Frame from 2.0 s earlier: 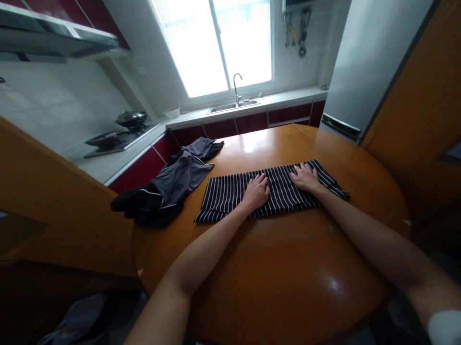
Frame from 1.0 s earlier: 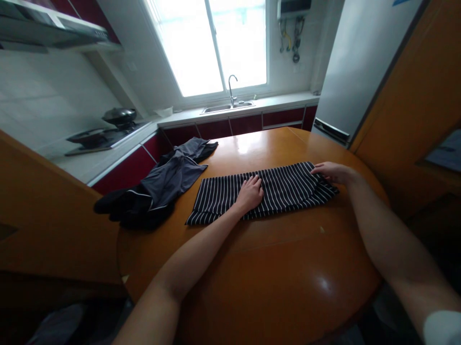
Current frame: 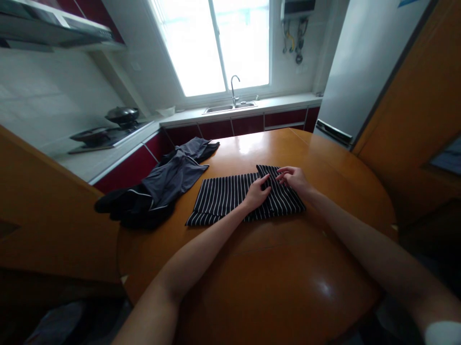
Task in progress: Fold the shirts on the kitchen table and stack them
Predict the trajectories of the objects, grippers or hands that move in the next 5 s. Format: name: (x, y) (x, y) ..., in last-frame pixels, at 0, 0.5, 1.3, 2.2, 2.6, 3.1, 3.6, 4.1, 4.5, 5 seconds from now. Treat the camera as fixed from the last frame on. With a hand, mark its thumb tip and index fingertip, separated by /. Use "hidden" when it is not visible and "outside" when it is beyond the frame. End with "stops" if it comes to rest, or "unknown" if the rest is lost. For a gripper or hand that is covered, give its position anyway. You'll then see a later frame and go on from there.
black and white striped shirt: (245, 196) (246, 193) (225, 200) (224, 200) (224, 200) (226, 199) (227, 200) (234, 198) stops
left hand: (270, 187)/(271, 174) (250, 167)/(247, 151) (210, 197)/(211, 183) (203, 202)/(206, 187) (205, 202)/(206, 187) (203, 203)/(206, 188) (206, 197)/(204, 184) (228, 198)/(224, 187) unknown
right hand: (283, 178)/(277, 173) (278, 170)/(270, 165) (249, 215)/(240, 196) (253, 215)/(241, 198) (260, 212)/(243, 195) (262, 206)/(246, 195) (266, 208)/(246, 193) (257, 186)/(251, 179) (239, 167)/(236, 169) (242, 167)/(243, 169)

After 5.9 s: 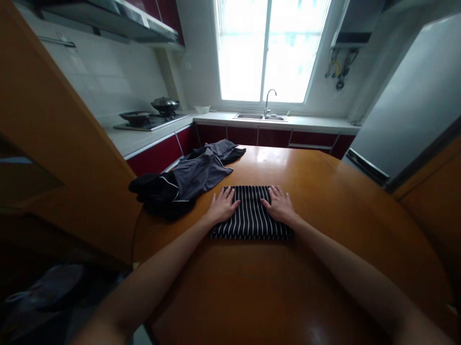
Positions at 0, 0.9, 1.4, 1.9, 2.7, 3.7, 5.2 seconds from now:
black and white striped shirt: (251, 213) (249, 211) (248, 212) (251, 211) (250, 211) (293, 211) (352, 196)
left hand: (239, 201)/(234, 190) (257, 226)/(258, 207) (225, 199)/(221, 204) (227, 195)/(228, 188) (222, 197)/(219, 203) (269, 199)/(264, 199) (335, 187)/(327, 187)
right hand: (263, 198)/(270, 188) (264, 214)/(260, 201) (266, 207)/(262, 198) (287, 194)/(281, 190) (279, 198)/(279, 204) (323, 205)/(328, 207) (402, 202)/(399, 207)

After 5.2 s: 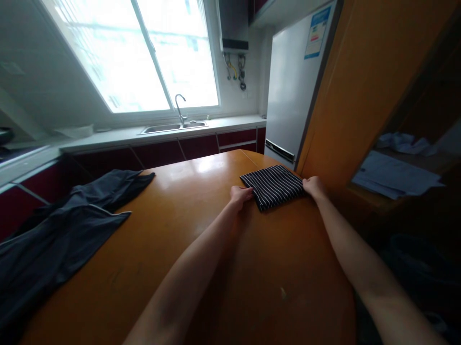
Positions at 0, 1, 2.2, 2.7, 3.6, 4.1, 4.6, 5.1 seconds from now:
grey polo shirt with black collar: (61, 230) (61, 230) (61, 230) (61, 230) (68, 244) (74, 239) (99, 239) (100, 239)
left hand: (257, 187)/(251, 189) (251, 185)/(253, 190) (169, 237)/(173, 243) (179, 245)/(185, 233) (112, 251)/(101, 251) (136, 239)/(132, 224) (173, 247)/(183, 240) (163, 248)/(170, 247)
right hand: (304, 179)/(305, 183) (277, 181)/(278, 175) (196, 229)/(200, 216) (199, 230)/(201, 219) (200, 232)/(201, 222) (201, 232)/(201, 222) (185, 251)/(181, 238) (182, 259)/(176, 247)

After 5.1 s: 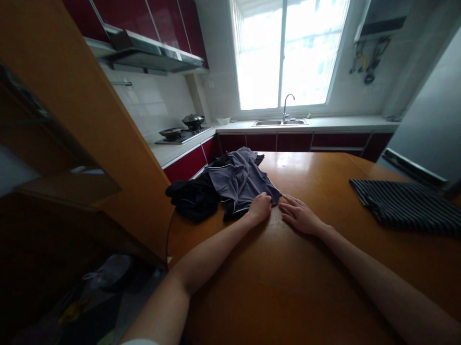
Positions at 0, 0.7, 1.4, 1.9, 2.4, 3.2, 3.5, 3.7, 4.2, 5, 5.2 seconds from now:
grey polo shirt with black collar: (240, 180) (243, 179) (247, 183) (252, 185) (292, 182) (307, 179) (306, 177) (305, 179) (302, 181) (297, 183) (295, 184)
left hand: (270, 203)/(272, 205) (219, 184)/(216, 177) (234, 167)/(241, 164) (298, 227)/(303, 229) (295, 213)/(302, 210) (281, 203)/(283, 202) (286, 206)/(287, 203) (286, 207)/(287, 196) (280, 195)/(284, 194) (266, 190)/(270, 187) (253, 183)/(257, 175)
right hand: (282, 216)/(278, 206) (283, 213)/(279, 205) (285, 207)/(281, 198) (291, 197)/(282, 201) (349, 181)/(340, 182) (304, 203)/(301, 202) (308, 193)/(306, 194) (307, 192)/(307, 193) (299, 198)/(298, 197) (321, 199)/(320, 194) (323, 197)/(322, 192)

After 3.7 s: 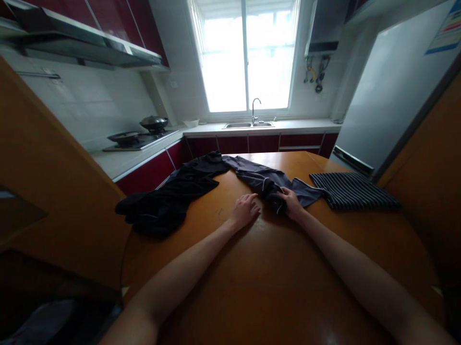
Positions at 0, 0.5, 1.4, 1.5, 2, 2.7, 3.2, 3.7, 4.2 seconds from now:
grey polo shirt with black collar: (269, 179) (266, 181) (264, 183) (262, 184) (259, 184) (253, 185) (253, 185) (256, 195) (263, 235)
left hand: (258, 207)/(258, 196) (251, 197)/(254, 196) (237, 193)/(242, 190) (224, 188)/(227, 179) (226, 206)/(229, 194) (192, 186)/(193, 178) (250, 218)/(252, 209) (246, 250)/(252, 234) (227, 239)/(233, 234)
right hand: (275, 191)/(275, 192) (268, 197)/(268, 197) (288, 196)/(288, 190) (290, 194)/(289, 189) (298, 188)/(295, 184) (284, 194)/(281, 193) (278, 200)/(276, 204) (290, 229)/(285, 230) (287, 238)/(281, 242)

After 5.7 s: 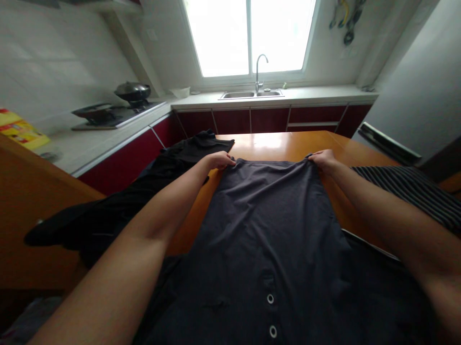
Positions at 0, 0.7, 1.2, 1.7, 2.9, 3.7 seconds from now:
grey polo shirt with black collar: (268, 244) (267, 241) (271, 233) (266, 213) (281, 268) (284, 270)
left hand: (238, 167)/(233, 164) (230, 157)/(234, 149) (220, 149)/(220, 141) (229, 150)/(229, 139) (127, 319)/(141, 324) outside
right hand: (304, 156)/(309, 156) (307, 155)/(310, 152) (314, 144)/(318, 142) (307, 149)/(310, 144) outside (458, 317)/(443, 292)

